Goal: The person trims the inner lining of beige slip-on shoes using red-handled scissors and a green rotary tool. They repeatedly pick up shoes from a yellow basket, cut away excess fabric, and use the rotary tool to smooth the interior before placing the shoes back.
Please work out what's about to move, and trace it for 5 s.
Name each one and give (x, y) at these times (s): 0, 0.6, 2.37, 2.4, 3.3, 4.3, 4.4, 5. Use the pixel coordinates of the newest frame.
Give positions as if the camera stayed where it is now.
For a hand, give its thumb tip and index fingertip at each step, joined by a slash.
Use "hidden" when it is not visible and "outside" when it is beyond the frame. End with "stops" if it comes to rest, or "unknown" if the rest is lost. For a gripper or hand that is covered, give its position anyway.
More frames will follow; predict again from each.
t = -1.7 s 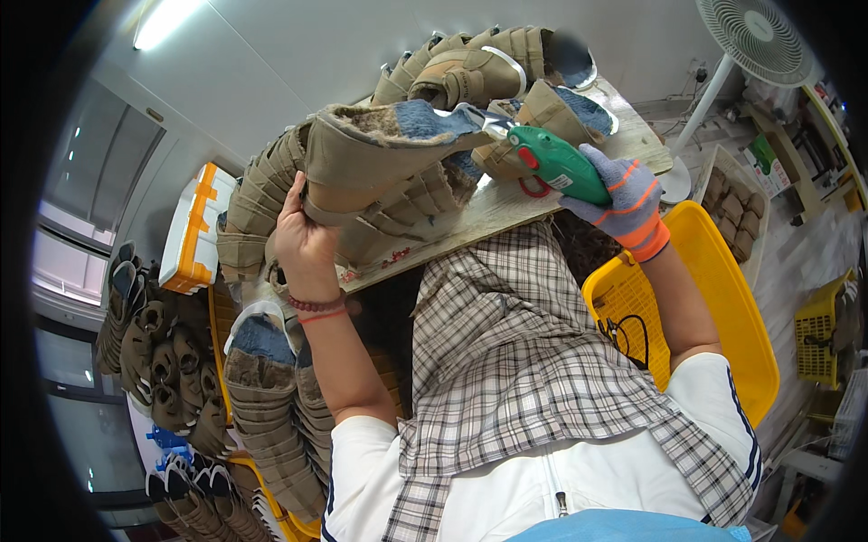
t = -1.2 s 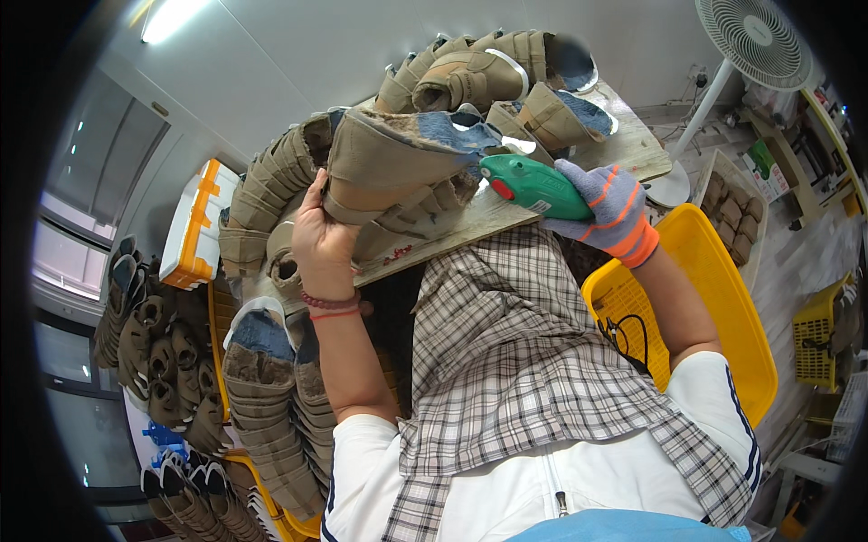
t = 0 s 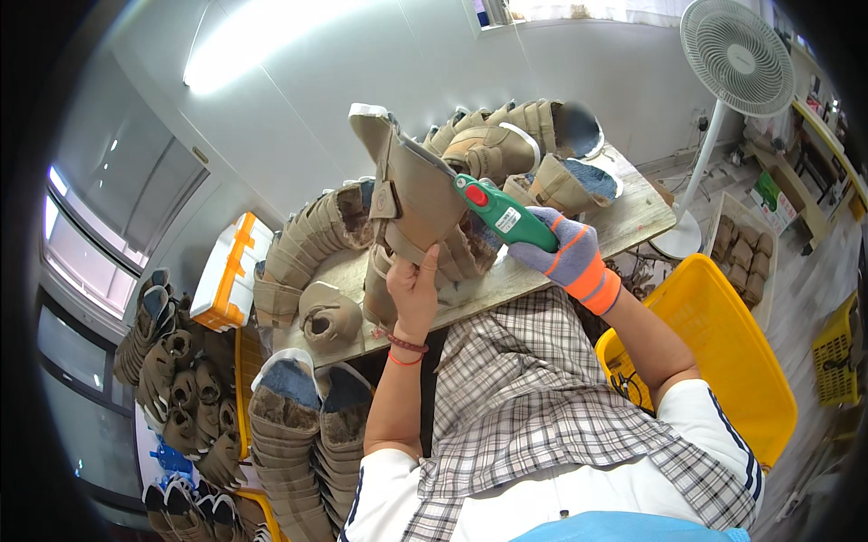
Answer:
green electric cutter: (505, 214) (522, 198) (632, 192) (633, 192) (633, 192) (633, 194) (634, 192) (641, 181)
beige fur-lined shoe upper: (414, 190) (430, 189) (324, 290) stops
beige fur-lined shoe upper: (519, 188) (519, 188) (519, 188) (519, 188) (519, 188) (519, 188) (524, 194) (496, 185)
left hand: (434, 253)/(431, 240) (461, 279)/(462, 271) (308, 305)/(295, 300) (308, 301)/(296, 296) (563, 255)/(571, 222) (488, 249)/(465, 241) (477, 239)/(461, 237) (493, 236)/(489, 224)
right hand: (511, 252)/(521, 214) (528, 227)/(533, 217) (629, 187)/(630, 191) (630, 187)/(631, 191) (629, 187)/(631, 190) (632, 190)/(633, 191) (633, 186)/(633, 196) (639, 176)/(641, 183)

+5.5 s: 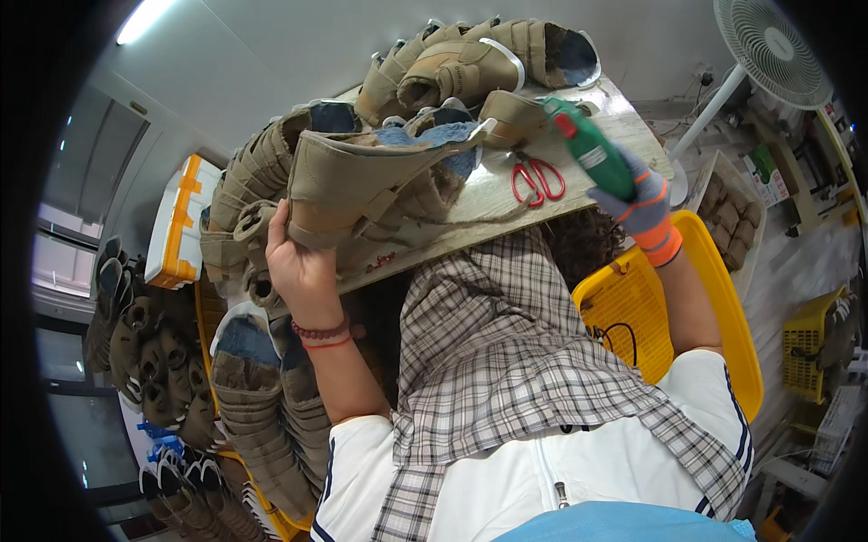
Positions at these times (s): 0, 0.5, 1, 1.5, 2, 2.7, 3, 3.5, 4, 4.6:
green electric cutter: (591, 152) (550, 218) (546, 234) (529, 219) (500, 195) (501, 163) (526, 134) (646, 159) (671, 162) (610, 214)
beige fur-lined shoe upper: (364, 176) (364, 220) (385, 212) (377, 169) (354, 156) (382, 146) (396, 160) (330, 156) (293, 176) (293, 176)
beige fur-lined shoe upper: (515, 118) (515, 118) (515, 118) (515, 118) (515, 118) (515, 118) (515, 118) (515, 118) (520, 115) (481, 153)
left hand: (278, 207)/(290, 181) (282, 235)/(293, 211) (308, 220)/(321, 195) (320, 237)/(319, 191) (386, 228)/(381, 204) (426, 244)/(433, 212) (422, 264)/(428, 237) (327, 149)/(325, 146) (467, 110)/(485, 108) (406, 139)/(428, 125)
right hand: (592, 189)/(611, 139) (576, 250)/(586, 196) (572, 264)/(584, 210) (547, 260)/(564, 201) (517, 249)/(527, 181) (512, 226)/(523, 171) (532, 178)/(533, 153) (641, 183)/(641, 180) (658, 192)/(680, 168) (621, 245)/(637, 201)

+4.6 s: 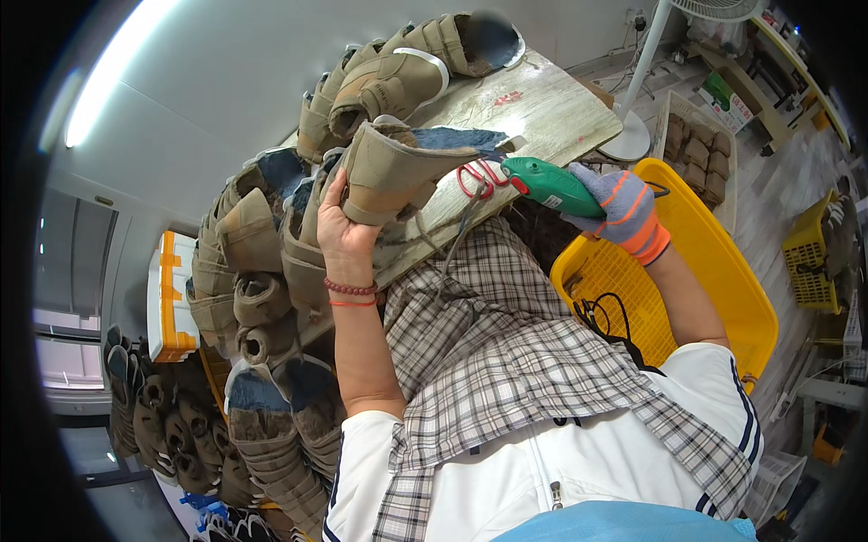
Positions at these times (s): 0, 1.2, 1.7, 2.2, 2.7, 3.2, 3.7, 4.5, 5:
green electric cutter: (552, 187) (505, 185) (485, 164) (498, 133) (538, 106) (531, 123) stops
red-handled scissors: (477, 175) (477, 175) (477, 175) (477, 175) (477, 175) (477, 175) (477, 175) (470, 178) (394, 317)
beige fur-lined shoe upper: (404, 167) (370, 141) (351, 127) (394, 119) (441, 190) (408, 347) (406, 351) stops
trimmed beige fabric strips: (454, 244) (454, 244) (454, 244) (454, 244) (454, 244) (454, 244) (428, 254) (475, 260) hidden
left hand: (339, 172)/(355, 153) (375, 202)/(354, 166) (412, 194)/(398, 175) (429, 209)/(435, 177) (343, 238)/(356, 212) (334, 364)/(350, 363) (346, 366)/(358, 373) (351, 381)/(363, 374) (364, 389)/(373, 380)
right hand: (574, 214)/(575, 165) (519, 224)/(522, 165) (495, 209)/(510, 150) (508, 179)/(512, 150) (538, 128)/(559, 113) (487, 157)/(481, 134) (440, 277)/(425, 268) (470, 161)/(494, 155) (447, 309)/(443, 287)

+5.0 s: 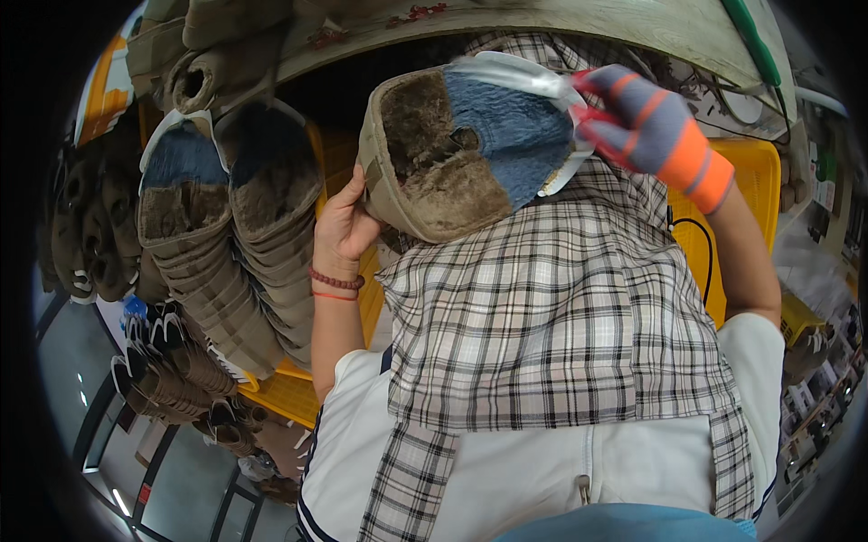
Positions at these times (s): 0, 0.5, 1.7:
red-handled scissors: (563, 92) (503, 115) (599, 116)
right hand: (579, 121)/(582, 85) (529, 135)/(525, 100) (560, 173)/(576, 115)

